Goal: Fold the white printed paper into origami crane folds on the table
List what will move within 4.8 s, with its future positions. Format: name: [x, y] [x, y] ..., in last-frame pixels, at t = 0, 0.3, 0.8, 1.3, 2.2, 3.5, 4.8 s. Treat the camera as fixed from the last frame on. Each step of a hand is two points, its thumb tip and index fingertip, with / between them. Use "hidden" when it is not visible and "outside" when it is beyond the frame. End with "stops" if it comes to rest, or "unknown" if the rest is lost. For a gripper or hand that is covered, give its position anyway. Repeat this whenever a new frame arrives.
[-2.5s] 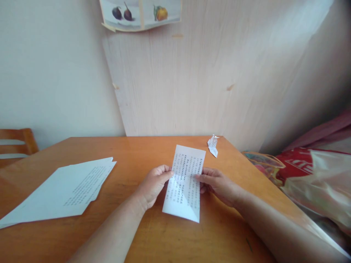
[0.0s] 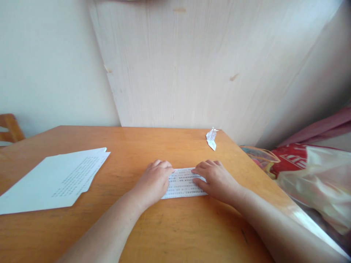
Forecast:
folded white printed paper sheet: [184, 183] [182, 183] [183, 183] [182, 183] [184, 184] [180, 177] [177, 167]
left hand: [167, 178]/[177, 177] [174, 181]/[181, 181] [168, 183]/[172, 176] [160, 178]/[162, 170] [170, 182]/[175, 169] [176, 173]/[177, 166] [171, 167]/[169, 156]
right hand: [196, 180]/[191, 176] [190, 187]/[180, 175] [199, 186]/[193, 173] [199, 186]/[194, 178] [199, 181]/[196, 169] [196, 202]/[186, 198] [193, 192]/[187, 187]

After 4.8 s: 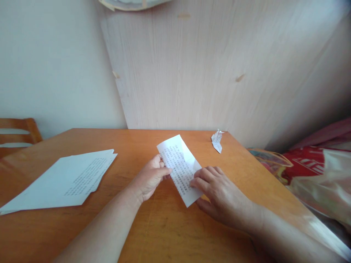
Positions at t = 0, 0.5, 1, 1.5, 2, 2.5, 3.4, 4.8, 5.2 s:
folded white printed paper sheet: [181, 169] [188, 172] [184, 192] [187, 192] [192, 189] [195, 183] [193, 190] [192, 185] [191, 185]
left hand: [175, 169]/[174, 158] [165, 150]/[165, 153] [172, 172]/[173, 176] [172, 185]/[172, 177] [183, 169]/[184, 177] [186, 190]/[189, 191] [183, 193]/[184, 196] [183, 194]/[185, 193] [181, 191]/[184, 193]
right hand: [197, 196]/[192, 191] [212, 161]/[207, 161] [202, 171]/[200, 170] [204, 173]/[202, 169] [205, 174]/[203, 158] [204, 168]/[203, 153] [209, 221]/[201, 215] [210, 189]/[211, 186] [210, 190]/[210, 185]

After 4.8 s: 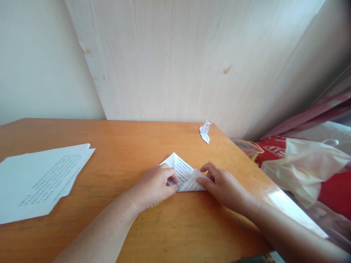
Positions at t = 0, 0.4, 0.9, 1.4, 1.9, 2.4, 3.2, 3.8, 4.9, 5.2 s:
folded white printed paper sheet: [184, 177] [183, 177] [183, 177] [183, 177] [183, 177] [184, 176] [193, 188] [188, 197] [181, 201] [180, 199]
left hand: [174, 187]/[176, 186] [173, 184]/[176, 186] [177, 188]/[176, 185] [174, 186]/[176, 186] [178, 185]/[176, 186] [177, 186]/[176, 186] [181, 186]/[175, 184] [189, 183]/[183, 183] [160, 183]/[167, 164] [160, 182]/[167, 170]
right hand: [201, 179]/[202, 176] [201, 179]/[200, 175] [201, 180]/[200, 176] [201, 180]/[200, 177] [201, 180]/[200, 179] [201, 179]/[199, 176] [206, 205]/[199, 197] [201, 184]/[194, 185] [225, 220]/[201, 203] [219, 219]/[202, 207]

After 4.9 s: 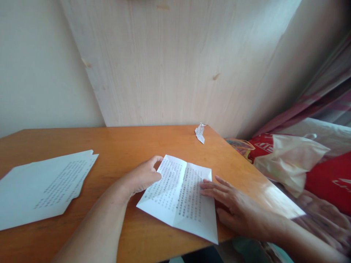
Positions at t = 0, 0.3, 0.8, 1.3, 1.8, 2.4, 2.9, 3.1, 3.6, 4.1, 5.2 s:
folded white printed paper sheet: [181, 195] [181, 194] [187, 173] [190, 170] [191, 172] [191, 174] [190, 175] [191, 176] [189, 176] [173, 147] [177, 156]
left hand: [162, 180]/[166, 164] [162, 179]/[167, 169] [163, 168]/[162, 179] [169, 153]/[177, 164] [175, 174]/[169, 160] [179, 182]/[190, 183] [177, 182]/[187, 182] [177, 180]/[180, 181] [173, 181]/[180, 174] [170, 153]/[171, 153] [162, 150]/[170, 158]
right hand: [220, 208]/[199, 194] [215, 207]/[200, 198] [214, 178]/[215, 182] [217, 173]/[217, 157] [219, 177]/[215, 162] [217, 178]/[208, 173] [214, 188]/[207, 179] [210, 200]/[204, 187] [210, 197]/[205, 195] [213, 166]/[218, 144] [207, 171]/[200, 169]

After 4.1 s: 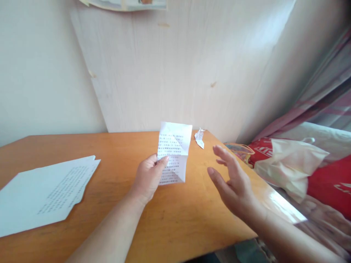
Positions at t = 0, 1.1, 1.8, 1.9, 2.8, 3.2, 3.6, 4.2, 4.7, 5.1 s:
folded white printed paper sheet: [173, 153] [177, 161] [180, 205] [179, 204] [180, 199] [184, 198] [181, 196] [185, 194] stops
left hand: [170, 158]/[172, 158] [163, 155]/[171, 163] [174, 191]/[178, 187] [175, 188]/[178, 185] [171, 186]/[177, 186] [180, 192]/[179, 184] [159, 172]/[165, 170] [179, 195]/[177, 186] [181, 205]/[177, 187] [180, 205]/[178, 186]
right hand: [212, 171]/[216, 149] [207, 176]/[199, 174] [203, 180]/[202, 170] [199, 179]/[198, 180] [201, 179]/[199, 171] [204, 184]/[199, 185] [204, 186]/[199, 185] [209, 188]/[199, 185] [213, 194]/[200, 188] [214, 196]/[200, 187]

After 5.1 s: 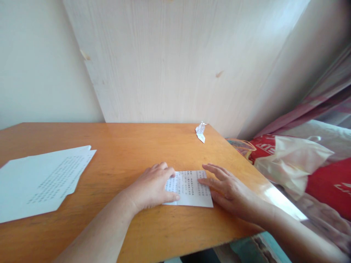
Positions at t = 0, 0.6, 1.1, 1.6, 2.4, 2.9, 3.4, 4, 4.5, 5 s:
left hand: [178, 199]/[176, 179] [177, 202]/[176, 180] [174, 201]/[176, 182] [171, 198]/[176, 181] [175, 209]/[176, 180] [175, 190]/[175, 180] [182, 207]/[175, 181] [181, 208]/[180, 177] [183, 206]/[184, 180] [183, 207]/[185, 177]
right hand: [213, 191]/[199, 182] [203, 184]/[198, 187] [191, 176]/[194, 179] [190, 177]/[192, 178] [189, 177]/[193, 177] [190, 178]/[193, 177] [190, 178]/[192, 177] [189, 177]/[192, 176] [189, 177]/[192, 175] [190, 176]/[197, 173]

